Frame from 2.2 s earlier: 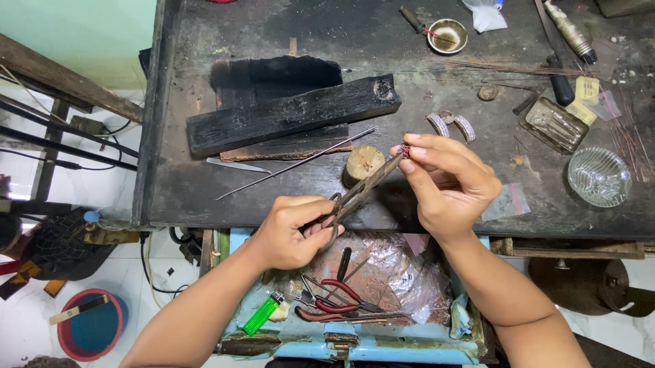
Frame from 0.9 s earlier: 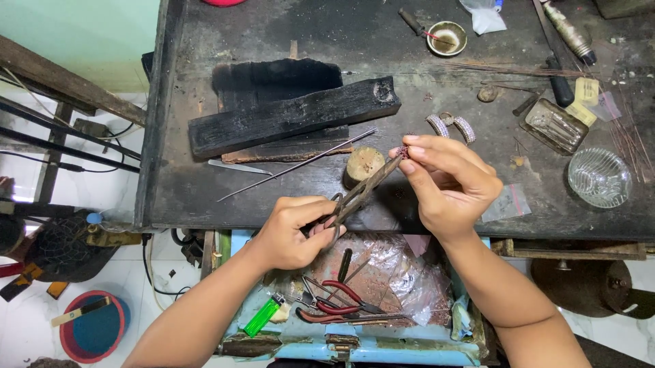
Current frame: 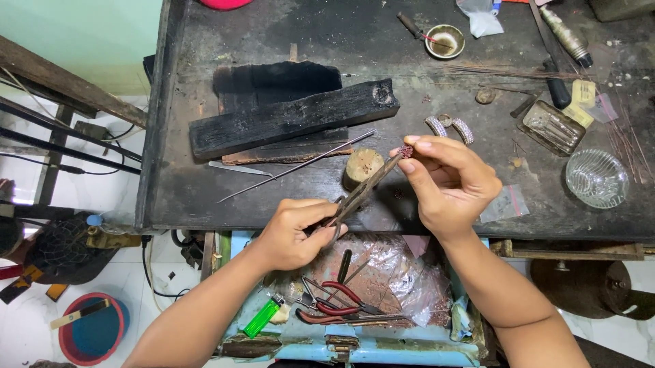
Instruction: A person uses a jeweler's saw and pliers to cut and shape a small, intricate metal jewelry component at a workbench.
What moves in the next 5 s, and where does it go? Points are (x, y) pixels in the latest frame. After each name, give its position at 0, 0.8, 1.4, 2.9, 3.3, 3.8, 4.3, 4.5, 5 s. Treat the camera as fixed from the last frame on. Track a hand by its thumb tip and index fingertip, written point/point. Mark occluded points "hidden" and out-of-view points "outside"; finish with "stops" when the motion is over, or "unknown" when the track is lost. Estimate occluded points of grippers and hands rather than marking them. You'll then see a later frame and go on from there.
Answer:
left hand: (337, 224)/(345, 222) (336, 225)/(338, 224) (334, 224)/(336, 225) (332, 224)/(332, 224) (332, 224)/(331, 225) (335, 223)/(336, 225) (336, 224)/(339, 223) (335, 223)/(337, 224) (335, 224)/(333, 226)
right hand: (403, 157)/(417, 146) (398, 159)/(409, 155) stops

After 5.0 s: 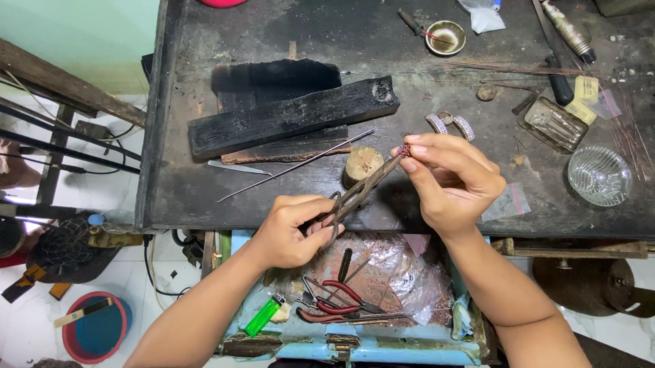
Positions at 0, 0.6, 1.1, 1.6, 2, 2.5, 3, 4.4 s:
small round copper filigree piece: (404, 150) (401, 149) (402, 150) (402, 150) (405, 150) (403, 150) (402, 150) (421, 155)
left hand: (334, 223)/(332, 225) (334, 222)/(331, 223) (335, 222)/(337, 225) (335, 221)/(339, 222) (340, 223)/(348, 219) (337, 223)/(343, 220) (335, 221)/(337, 222) (341, 224)/(329, 226)
right hand: (401, 155)/(412, 152) (399, 154)/(410, 151) (398, 155)/(410, 152) (399, 156)/(409, 154) (403, 155)/(416, 149) (399, 156)/(411, 149) (398, 155)/(408, 151) (424, 162)/(448, 149)

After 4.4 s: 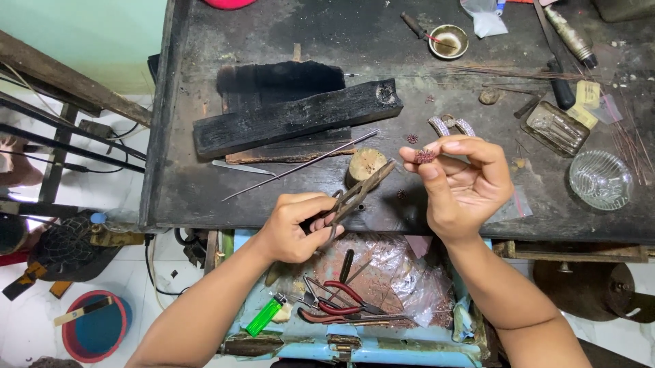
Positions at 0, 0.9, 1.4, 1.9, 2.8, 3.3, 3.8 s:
right hand: (426, 163)/(451, 150) (417, 162)/(448, 155) (429, 163)/(446, 150) (425, 162)/(434, 149) (430, 156)/(436, 143) (432, 156)/(437, 139) (422, 159)/(427, 143)

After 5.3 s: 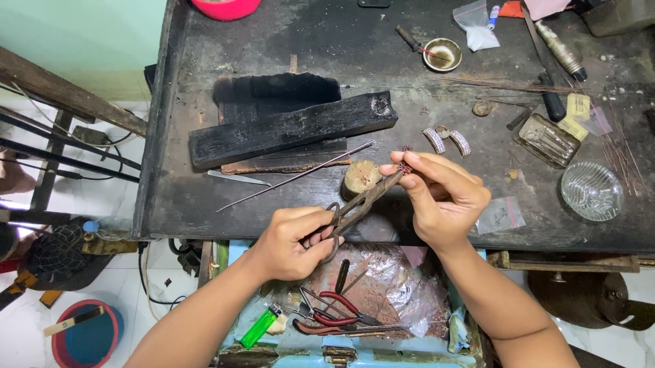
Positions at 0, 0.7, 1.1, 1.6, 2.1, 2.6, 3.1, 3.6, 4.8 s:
left hand: (333, 237)/(327, 240) (334, 231)/(340, 228) (335, 232)/(331, 234) (333, 234)/(332, 236) (336, 231)/(342, 229) (332, 231)/(331, 234) (332, 233)/(329, 236) (332, 233)/(326, 236) (331, 228)/(337, 226)

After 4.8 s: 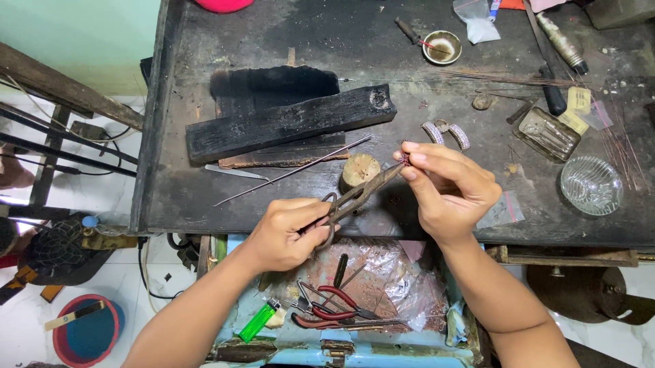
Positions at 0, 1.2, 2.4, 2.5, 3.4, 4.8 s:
dark metal shears with loop handles: (362, 192) (362, 202) (350, 191) (351, 190) (341, 184) (344, 193)
small round copper filigree piece: (405, 158) (412, 158) (390, 195) stops
small round copper filigree piece: hidden hidden hidden hidden (388, 165) (410, 164)
right hand: (397, 166)/(409, 161) (425, 163)/(440, 145) (401, 193)/(396, 176) (403, 199)/(404, 177) (397, 168)/(395, 156) (419, 171)/(434, 159)

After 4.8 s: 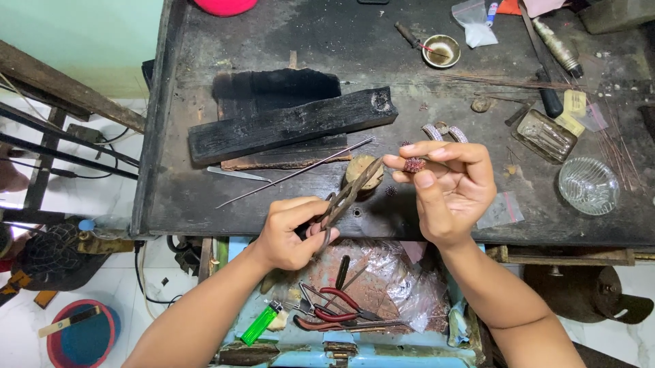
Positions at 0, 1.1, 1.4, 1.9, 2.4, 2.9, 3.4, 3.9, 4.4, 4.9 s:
dark metal shears with loop handles: (348, 194) (363, 199) (363, 198) (366, 196) (358, 195) (361, 195) (360, 194) (358, 191) (358, 192) (351, 186)
small round copper filigree piece: (413, 165) (405, 166) (404, 165) (408, 161) (408, 166) (407, 165) (406, 167) (406, 161) (408, 161) (416, 130)
right hand: (423, 171)/(437, 159) (403, 176)/(416, 165) (401, 174)/(412, 166) (405, 172)/(418, 163) (407, 174)/(425, 167) (402, 175)/(440, 158) (402, 175)/(443, 159) (405, 169)/(424, 163) (408, 170)/(449, 158) (421, 130)/(420, 120)

